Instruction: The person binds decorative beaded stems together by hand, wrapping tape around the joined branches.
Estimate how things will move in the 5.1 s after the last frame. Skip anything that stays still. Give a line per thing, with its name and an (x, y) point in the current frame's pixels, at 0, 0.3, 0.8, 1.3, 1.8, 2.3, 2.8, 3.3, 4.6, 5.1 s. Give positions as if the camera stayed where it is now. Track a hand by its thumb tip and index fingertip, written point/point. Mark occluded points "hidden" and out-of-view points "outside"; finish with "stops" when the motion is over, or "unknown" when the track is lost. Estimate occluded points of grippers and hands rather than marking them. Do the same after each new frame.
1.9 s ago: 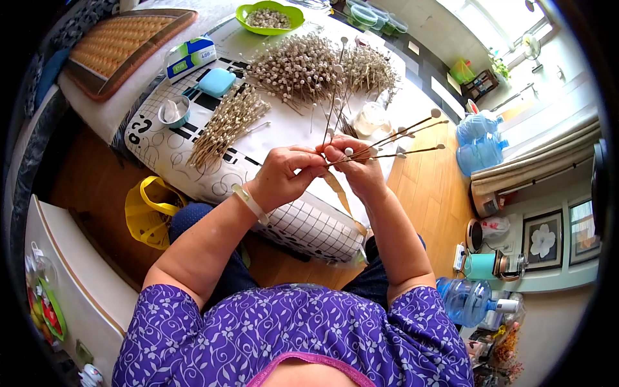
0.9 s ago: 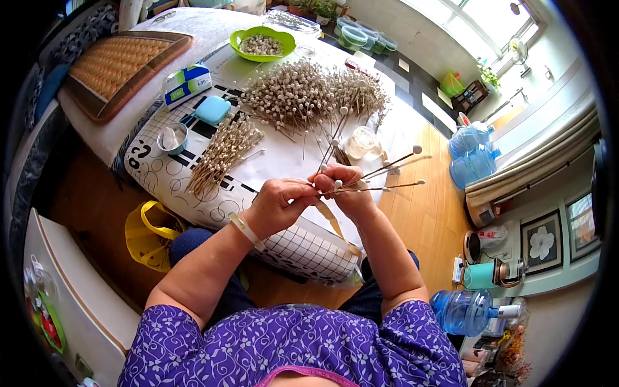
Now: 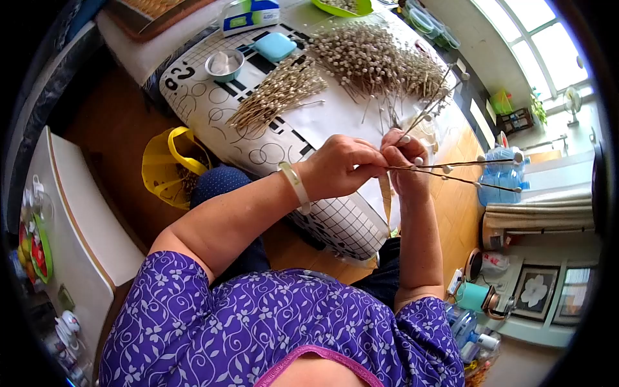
bunch of beaded branches: (435, 166) (434, 154) (436, 153) (438, 151) (446, 173) (437, 180) (440, 186) (443, 184) (441, 193) (439, 197)
strip of tan floral tape: (387, 201) (380, 194) (373, 177) (366, 186) (385, 211) (388, 216) (393, 213) stops
short single-bead stem: hidden hidden hidden hidden hidden (403, 158) (411, 158) (413, 158) (413, 164) (418, 175)
left hand: (378, 172)/(381, 167) (374, 166)/(376, 162) (371, 164)/(376, 160) (370, 165)/(372, 160) (381, 181)/(383, 177) (394, 180)/(399, 178) (402, 180)/(405, 179) (405, 179)/(406, 177) (402, 183)/(406, 184) (402, 189)/(406, 189)
right hand: (386, 147)/(392, 153) (395, 142)/(383, 142) (280, 101)/(277, 97) (276, 93)/(271, 93) (385, 106)/(375, 99) (432, 158)/(434, 148) (428, 160)/(433, 156) (425, 162)/(427, 165) (420, 167)/(417, 164) (419, 172)/(417, 171)

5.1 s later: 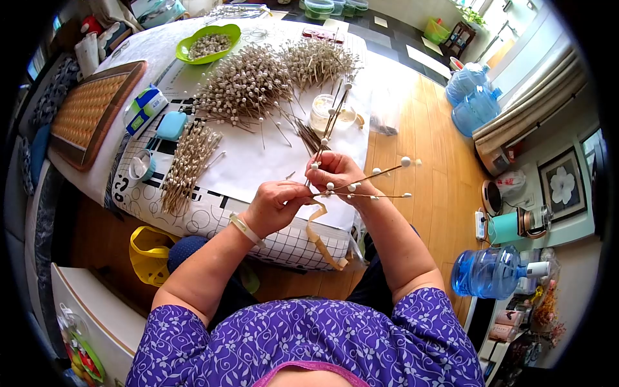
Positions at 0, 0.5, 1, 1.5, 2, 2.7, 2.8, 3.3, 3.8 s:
bunch of beaded branches: (352, 181) (334, 139) (331, 140) (331, 146) (297, 123) (276, 119) (277, 118) (284, 121) (284, 121)
strip of tan floral tape: (309, 223) (314, 222) (327, 218) (326, 217) (317, 219) (301, 218) (304, 219) stops
left hand: (306, 196)/(309, 195) (300, 187)/(304, 181) (302, 185)/(306, 180) (299, 186)/(301, 185) (283, 175)/(285, 173) (267, 171)/(271, 170) (267, 172)/(270, 170) (273, 172)/(276, 170) (273, 171)/(277, 170)
right hand: (309, 172)/(309, 171) (322, 156)/(322, 160) (321, 155)/(321, 159) (307, 158)/(307, 163) (332, 151)/(331, 150) (319, 145)/(323, 146) (323, 144)/(326, 146) (328, 155)/(332, 154) (332, 150)/(334, 151)

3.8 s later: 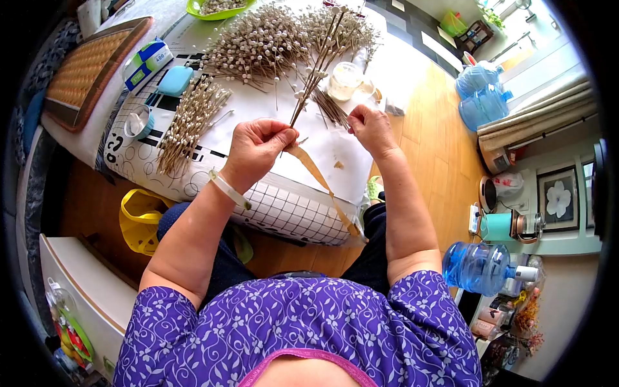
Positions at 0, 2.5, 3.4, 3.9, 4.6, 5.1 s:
bunch of beaded branches: (311, 79) (314, 75) (306, 70) (303, 78) stops
strip of tan floral tape: (327, 188) (324, 186) (315, 182) (317, 183) (323, 183) (325, 182)
thin stick: hidden hidden hidden hidden (345, 116) (335, 109)
right hand: (351, 119)/(352, 121) (353, 108)/(353, 109) (351, 73)/(350, 74) (367, 67)/(363, 67) (359, 120)/(363, 122) (343, 122)/(347, 125)

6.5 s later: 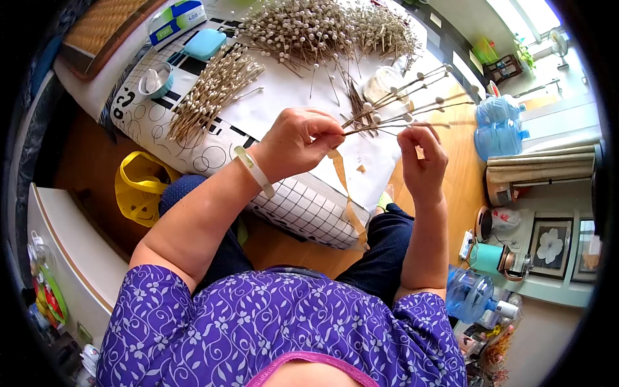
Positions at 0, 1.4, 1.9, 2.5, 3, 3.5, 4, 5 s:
bunch of beaded branches: (389, 108) (395, 108) (393, 110) (383, 88) (382, 85) (393, 104) (395, 108) (384, 106)
strip of tan floral tape: (346, 192) (347, 195) (349, 195) (358, 188) (359, 196) (359, 210) (359, 206) (353, 197)
thin stick: (389, 133) (383, 134) (388, 137) (429, 109) (399, 98) hidden hidden hidden
left hand: (338, 139)/(341, 135) (337, 140)/(342, 137) (341, 140)/(343, 138) (340, 131)/(342, 130) (344, 132)/(347, 134) (351, 148)/(353, 152) (352, 150)/(353, 154) (345, 137)/(345, 140)
right hand: (403, 135)/(405, 137) (397, 136)/(399, 139) (401, 139)/(403, 142) (434, 119)/(433, 120) (402, 106)/(402, 107) (390, 114)/(378, 109) (391, 115)/(381, 114) (403, 117)/(399, 117)

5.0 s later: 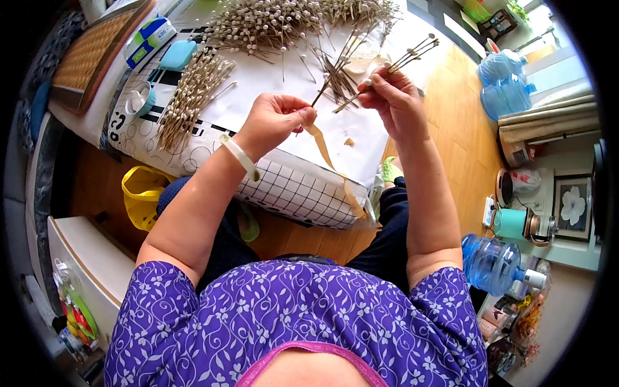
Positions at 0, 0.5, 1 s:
right hand: (371, 77)/(368, 78) (333, 93)/(328, 95) (329, 94)/(327, 96)

